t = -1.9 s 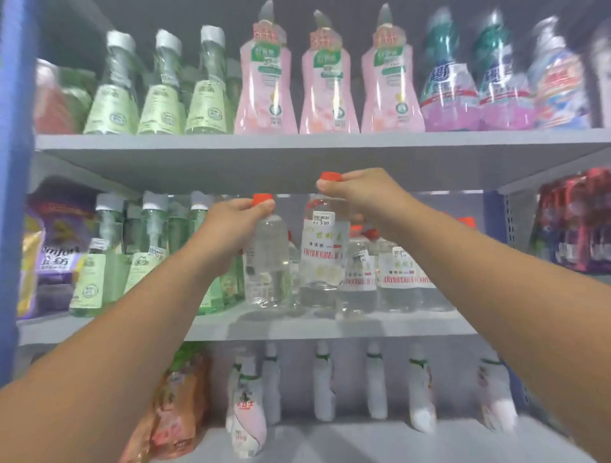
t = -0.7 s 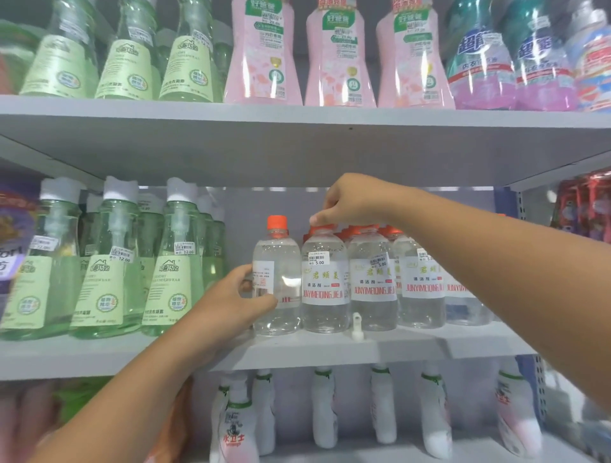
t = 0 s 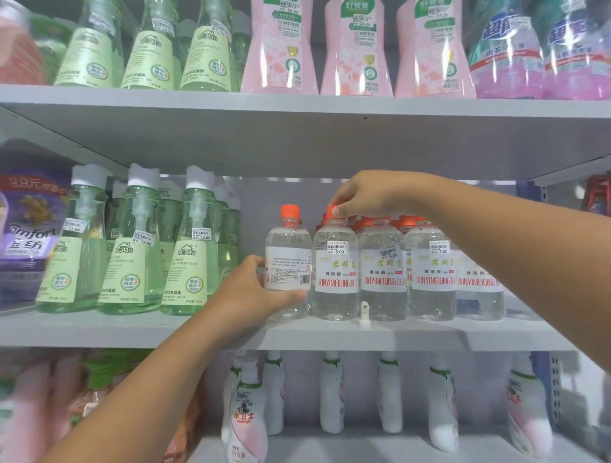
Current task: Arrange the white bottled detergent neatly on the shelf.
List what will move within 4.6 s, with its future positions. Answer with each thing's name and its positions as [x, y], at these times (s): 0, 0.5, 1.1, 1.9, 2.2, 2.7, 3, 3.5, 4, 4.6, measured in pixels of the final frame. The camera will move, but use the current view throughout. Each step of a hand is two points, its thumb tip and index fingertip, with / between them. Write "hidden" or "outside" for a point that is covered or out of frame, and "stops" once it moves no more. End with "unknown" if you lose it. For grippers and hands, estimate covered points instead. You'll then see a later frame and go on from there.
clear bottle with red cap: [336, 265] [336, 265] [333, 267] [313, 255] stops
white detergent pump bottle: [247, 418] [247, 418] [247, 418] [247, 418] [247, 418] [247, 418] [247, 418] [255, 425] [430, 448] [556, 420]
white detergent pump bottle: [528, 409] [528, 409] [528, 409] [528, 409] [528, 409] [528, 409] [528, 409] [525, 406] [557, 435] outside
left hand: [308, 293]/[279, 268] [295, 289]/[284, 272] [303, 297]/[277, 270] [300, 280]/[280, 262] [298, 282]/[279, 262] [296, 281]/[257, 237] [258, 445]/[233, 419] [265, 449]/[245, 433] outside/[420, 440] [550, 445]/[533, 421]
right hand: [329, 207]/[328, 210] [323, 210]/[331, 217] [321, 212]/[346, 223] [508, 208]/[514, 193] [508, 284]/[506, 270] [538, 266]/[553, 244] outside/[492, 438] [516, 431]/[528, 418] outside/[546, 437] [607, 460]/outside

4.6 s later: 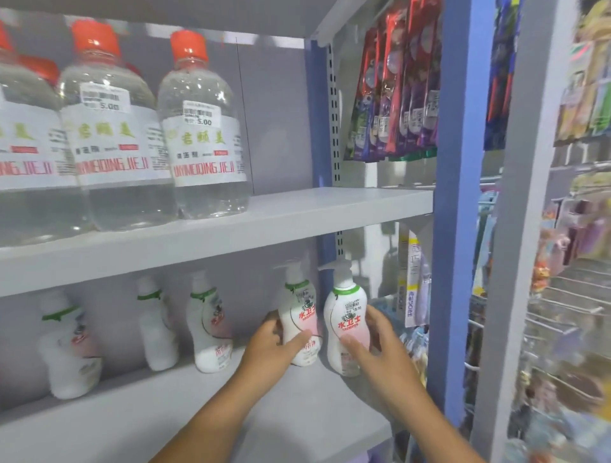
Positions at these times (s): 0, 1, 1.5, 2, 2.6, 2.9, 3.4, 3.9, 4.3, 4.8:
white detergent pump bottle: [300, 318] [316, 306] [306, 290] stops
white detergent pump bottle: [157, 325] [157, 325] [157, 325] [156, 324] [250, 332] [266, 326] [270, 320] [272, 318] [269, 305] [269, 305]
white detergent pump bottle: [209, 326] [209, 326] [209, 326] [209, 324] [290, 351] [298, 338] [296, 335] [297, 331] [297, 338] [297, 337]
left hand: [306, 337]/[298, 319] [318, 322]/[321, 308] [278, 332]/[282, 328] [180, 326]/[148, 319] [255, 343]/[245, 319] [277, 338]/[271, 318] [273, 340]/[276, 325] [281, 336]/[280, 321] [302, 364]/[279, 346] [296, 363]/[280, 343]
right hand: [340, 340]/[352, 309] [328, 347]/[343, 313] [338, 347]/[344, 326] [195, 344]/[214, 318] [265, 373]/[293, 344] [276, 368]/[315, 330] [278, 360]/[312, 333] [277, 357]/[312, 335] [341, 333]/[358, 301] [332, 347]/[347, 315]

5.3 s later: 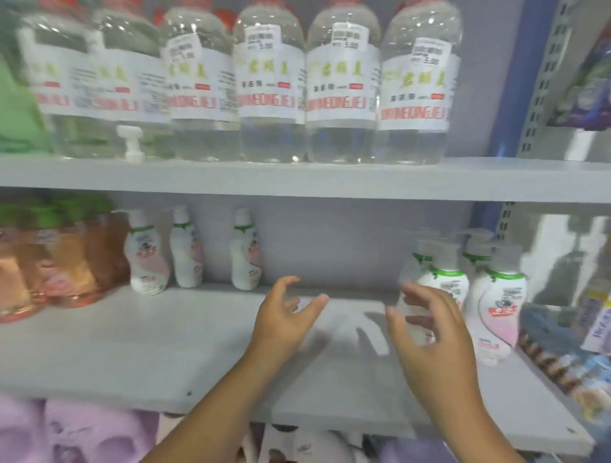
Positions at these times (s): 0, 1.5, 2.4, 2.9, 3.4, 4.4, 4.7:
white detergent pump bottle: [186, 251] [264, 277] [353, 285] [356, 279] [362, 270] stops
white detergent pump bottle: [245, 253] [327, 303] [383, 309] [381, 301] stops
white detergent pump bottle: [146, 255] [146, 255] [146, 255] [146, 255] [146, 255] [287, 307] [330, 312]
left hand: [324, 294]/[304, 277] [272, 292]/[275, 270] [359, 299]/[360, 286] [360, 299]/[365, 287] [327, 302]/[326, 272] [284, 315]/[289, 286] [328, 327]/[325, 285]
right hand: [390, 308]/[404, 284] [299, 304]/[346, 284] [358, 330]/[395, 319] [355, 316]/[396, 311] [360, 316]/[406, 310] [455, 320]/[481, 309] [472, 329]/[499, 305]

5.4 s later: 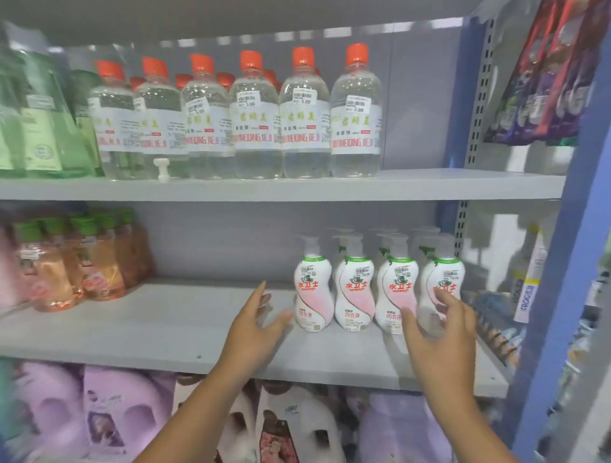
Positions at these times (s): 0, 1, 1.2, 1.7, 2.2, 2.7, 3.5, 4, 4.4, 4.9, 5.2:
white detergent pump bottle: hidden outside outside outside outside outside outside outside outside [155, 290] [208, 293]
white detergent pump bottle: hidden outside outside outside outside outside outside outside outside [196, 325] [283, 321]
left hand: [292, 309]/[264, 279] outside outside outside outside outside outside outside outside [155, 301]/[156, 278] [209, 302]/[207, 280]
right hand: [404, 311]/[431, 288] outside outside outside outside outside outside outside outside [181, 328]/[194, 311] [275, 321]/[280, 303]

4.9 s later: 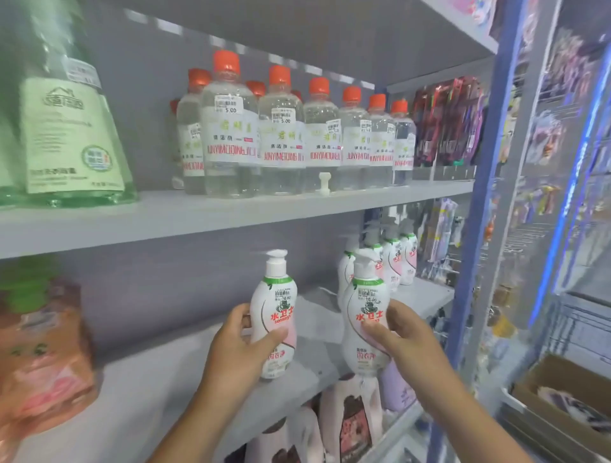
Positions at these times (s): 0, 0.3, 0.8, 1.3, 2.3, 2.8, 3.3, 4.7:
white detergent pump bottle: [274, 321] [302, 307] [325, 298] [337, 296] [318, 290] [318, 288] [324, 283] [317, 287]
white detergent pump bottle: [367, 320] [377, 300] [365, 290] [355, 287] [343, 279] stops
left hand: [284, 330]/[267, 308] [310, 314]/[295, 295] [337, 311]/[327, 292] [352, 306]/[333, 289] [326, 301]/[317, 286] [330, 303]/[321, 286] [364, 291]/[314, 284] [300, 255]/[316, 267]
right hand: [366, 325]/[364, 308] [380, 300]/[374, 286] [369, 314]/[373, 280] [362, 306]/[364, 278] [403, 260]/[408, 250] [399, 271]/[402, 258] [400, 270]/[401, 258] [404, 248]/[399, 245]

